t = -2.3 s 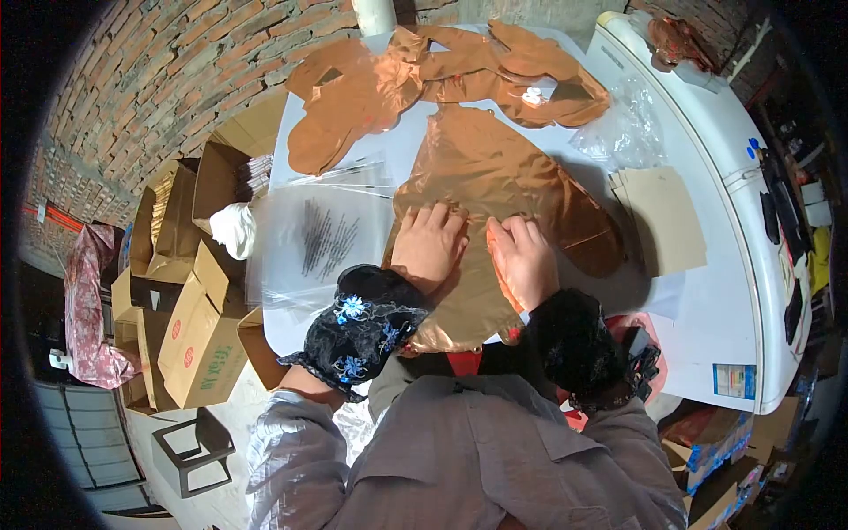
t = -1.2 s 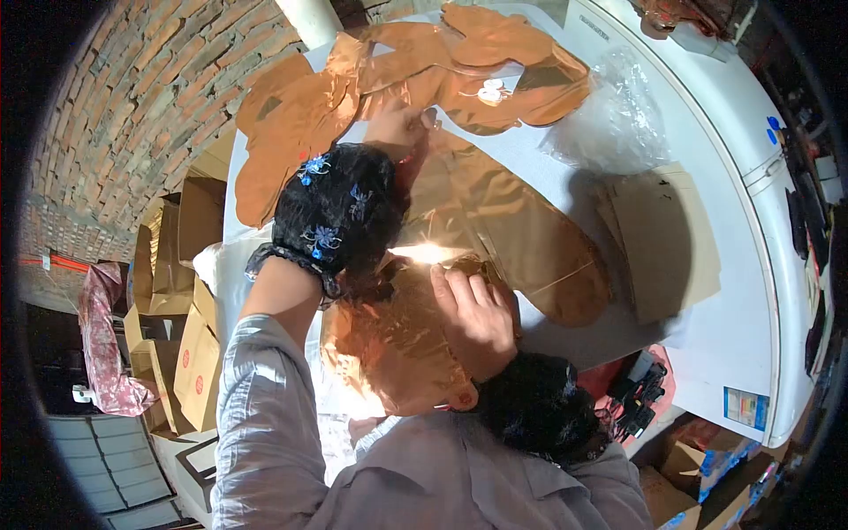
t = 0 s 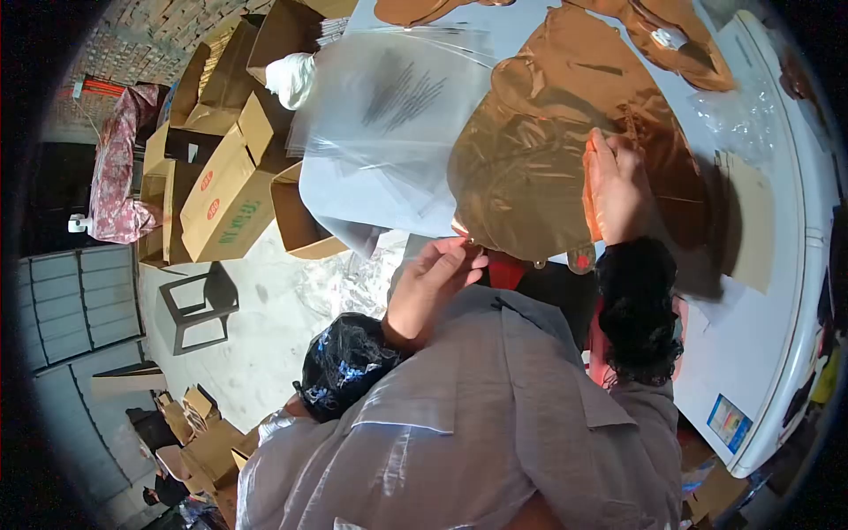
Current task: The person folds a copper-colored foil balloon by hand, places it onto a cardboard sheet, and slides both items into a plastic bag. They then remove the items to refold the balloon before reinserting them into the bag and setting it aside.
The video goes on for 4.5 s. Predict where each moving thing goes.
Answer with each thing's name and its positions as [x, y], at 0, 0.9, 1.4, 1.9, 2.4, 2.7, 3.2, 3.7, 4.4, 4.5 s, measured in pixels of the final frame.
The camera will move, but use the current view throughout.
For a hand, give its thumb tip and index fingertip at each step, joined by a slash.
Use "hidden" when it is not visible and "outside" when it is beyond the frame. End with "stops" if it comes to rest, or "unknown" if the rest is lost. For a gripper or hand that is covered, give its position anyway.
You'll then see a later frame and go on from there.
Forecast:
copper foil balloon: [570, 139] [569, 136] [571, 133] [574, 133] [598, 119] [610, 114] [619, 119] stops
left hand: [456, 247]/[469, 242] [446, 238]/[436, 206] [460, 225]/[447, 194] [474, 210]/[474, 223] [508, 210]/[499, 198] [554, 211]/[564, 198] [587, 223]/[591, 204] [591, 184]/[587, 183] [592, 193]/[602, 140] [591, 191]/[601, 139]
right hand: [597, 155]/[599, 134] [594, 151]/[598, 141] [596, 161]/[595, 132] [594, 158]/[597, 132] [597, 160]/[601, 133] [603, 161]/[606, 142] [597, 163]/[608, 142] [594, 164]/[607, 138] [609, 159]/[616, 144] [609, 163]/[612, 148]

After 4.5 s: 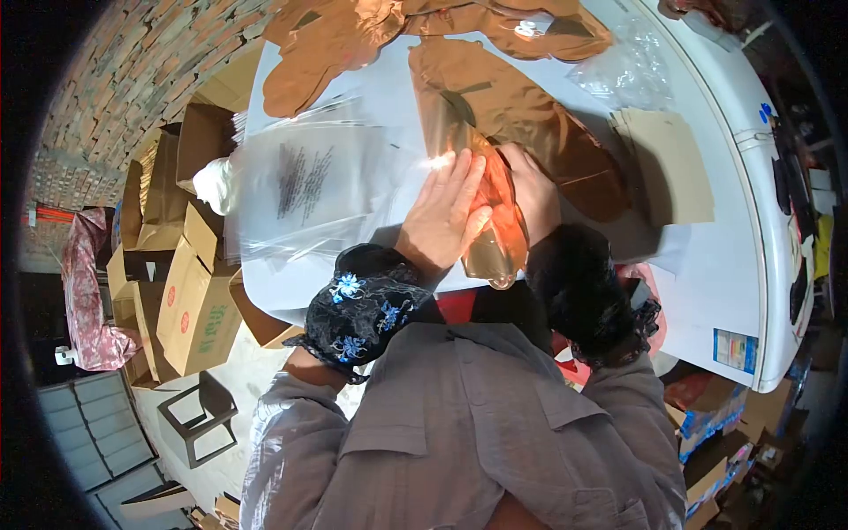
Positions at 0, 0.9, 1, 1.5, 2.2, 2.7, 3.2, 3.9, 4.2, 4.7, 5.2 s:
copper foil balloon: [490, 139] [497, 138] [499, 136] [496, 139] [500, 143] stops
left hand: [487, 211]/[478, 159] [496, 218]/[493, 171] [497, 218]/[494, 172] [500, 222]/[497, 176] [498, 216]/[498, 171] [474, 156]/[457, 115] [475, 157]/[459, 116] [482, 152]/[466, 111] [484, 155]/[468, 112] [485, 155]/[469, 114] [474, 145]/[465, 108]
right hand: [491, 179]/[491, 163] [514, 162]/[495, 156] [514, 163]/[496, 159] [525, 156]/[511, 133] [518, 232]/[521, 208] [518, 232]/[522, 209] [563, 184]/[556, 161] [548, 183]/[535, 162] [549, 183]/[534, 161] [538, 205]/[530, 173] [515, 249]/[511, 200]

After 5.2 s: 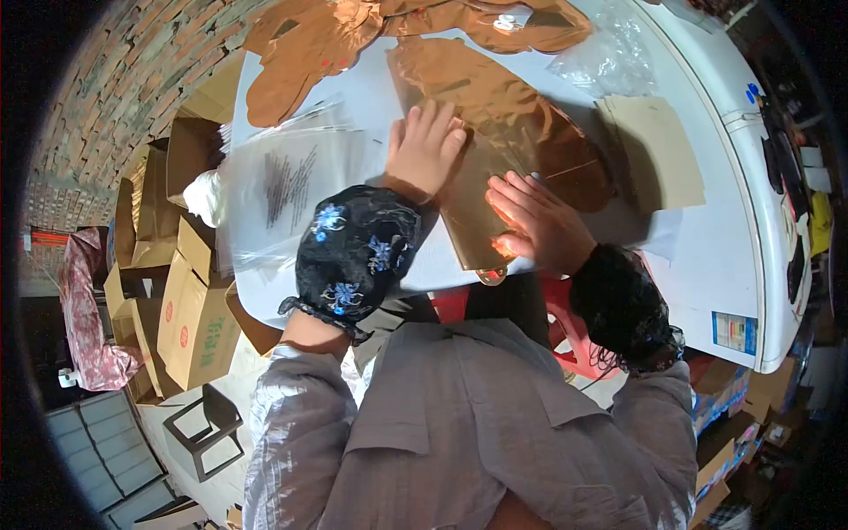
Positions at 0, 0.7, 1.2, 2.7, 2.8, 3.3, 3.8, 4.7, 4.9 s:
copper foil balloon: [488, 138] [499, 141] [497, 145] [469, 152] stops
left hand: [457, 143]/[446, 106] [488, 182]/[481, 141] [489, 182]/[480, 140] [423, 131]/[419, 113] [422, 130]/[420, 112] [431, 125]/[433, 106] [455, 166]/[465, 140] [441, 144]/[434, 109] [438, 141]/[431, 109]
right hand: [504, 244]/[496, 195] [527, 206]/[521, 169] [578, 154]/[590, 141] [494, 236]/[483, 222] [493, 236]/[482, 222] [492, 245]/[485, 228] [498, 262]/[494, 235] [483, 222]/[480, 209] [467, 212]/[466, 195]

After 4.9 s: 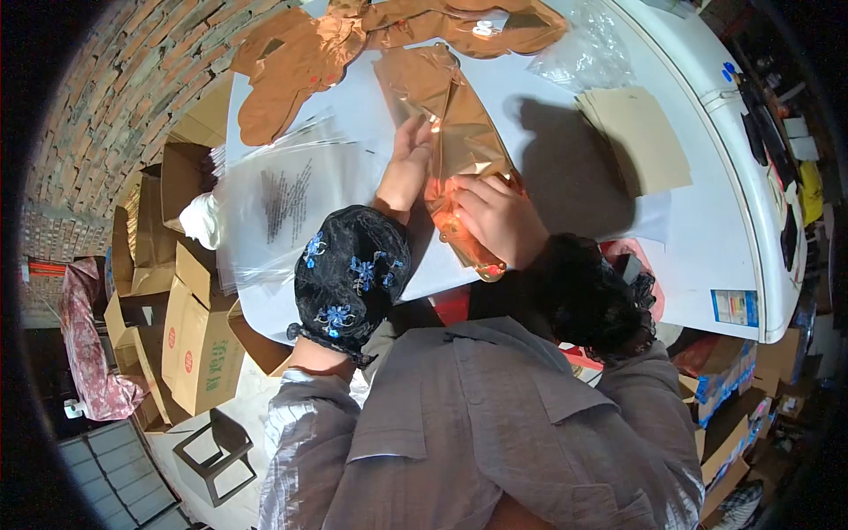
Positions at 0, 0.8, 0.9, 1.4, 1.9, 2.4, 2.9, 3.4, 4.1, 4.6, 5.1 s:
copper foil balloon: [457, 152] [457, 155] [458, 155] [461, 154] [480, 147] [480, 150] [479, 146] [483, 148] [485, 148] [497, 144] [488, 152]
left hand: [428, 147]/[418, 116] [427, 149]/[422, 118] [426, 149]/[422, 119] [432, 149]/[426, 120] [437, 156]/[433, 123] [454, 170]/[453, 137] [464, 164]/[456, 133] [472, 163]/[464, 132] [474, 168]/[467, 137] [473, 166]/[469, 131] [468, 163]/[461, 128]
right hand: [460, 212]/[459, 196] [498, 221]/[511, 173] [496, 235]/[509, 182] [516, 210]/[513, 196] [626, 190]/[622, 188] [517, 170]/[514, 158] [524, 166]/[517, 154] [527, 166]/[516, 148] [500, 226]/[489, 186] [501, 233]/[500, 194] [523, 197]/[523, 164]

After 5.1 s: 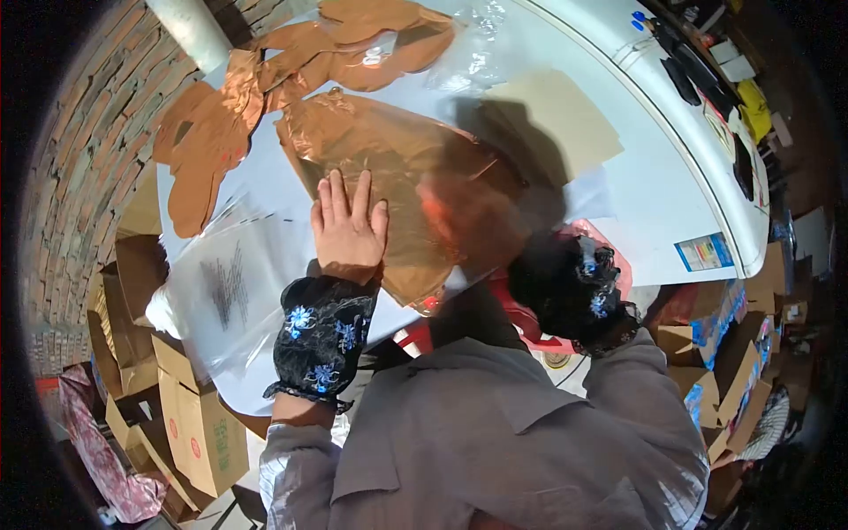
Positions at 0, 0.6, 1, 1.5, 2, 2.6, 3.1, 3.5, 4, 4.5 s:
copper foil balloon: [395, 188] [398, 188] [395, 188] [399, 188] [396, 190] [378, 197] [378, 197] [380, 198] [385, 191] [382, 197]
left hand: [379, 205]/[363, 172] [383, 205]/[360, 173] [380, 204]/[355, 184] [363, 197]/[356, 180] [365, 199]/[360, 183] [355, 199]/[342, 173] [357, 202]/[346, 172] [364, 202]/[361, 172] [360, 204]/[360, 174] [360, 208]/[356, 170]
right hand: [438, 224]/[430, 192] [475, 164]/[481, 134] [475, 177]/[494, 148] [476, 168]/[482, 148] [487, 168]/[488, 127] [407, 285]/[388, 228] [400, 271]/[390, 216] [410, 236]/[392, 204] [361, 147]/[356, 114] [406, 188]/[383, 145]

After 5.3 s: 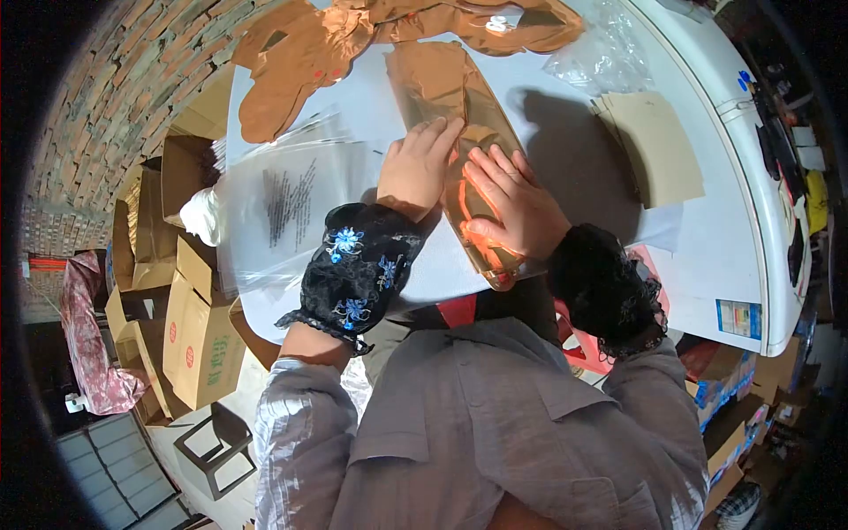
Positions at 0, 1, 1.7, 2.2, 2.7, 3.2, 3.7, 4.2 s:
left hand: [441, 155]/[461, 115] [453, 158]/[458, 128] [447, 163]/[460, 134] [454, 166]/[455, 130] [452, 166]/[456, 131] [455, 170]/[459, 132] stops
right hand: [474, 228]/[478, 166] [471, 239]/[456, 194] [474, 237]/[457, 194] [472, 239]/[456, 195] [479, 244]/[458, 210] [480, 258]/[455, 218] [479, 270]/[455, 228] [482, 269]/[459, 222]

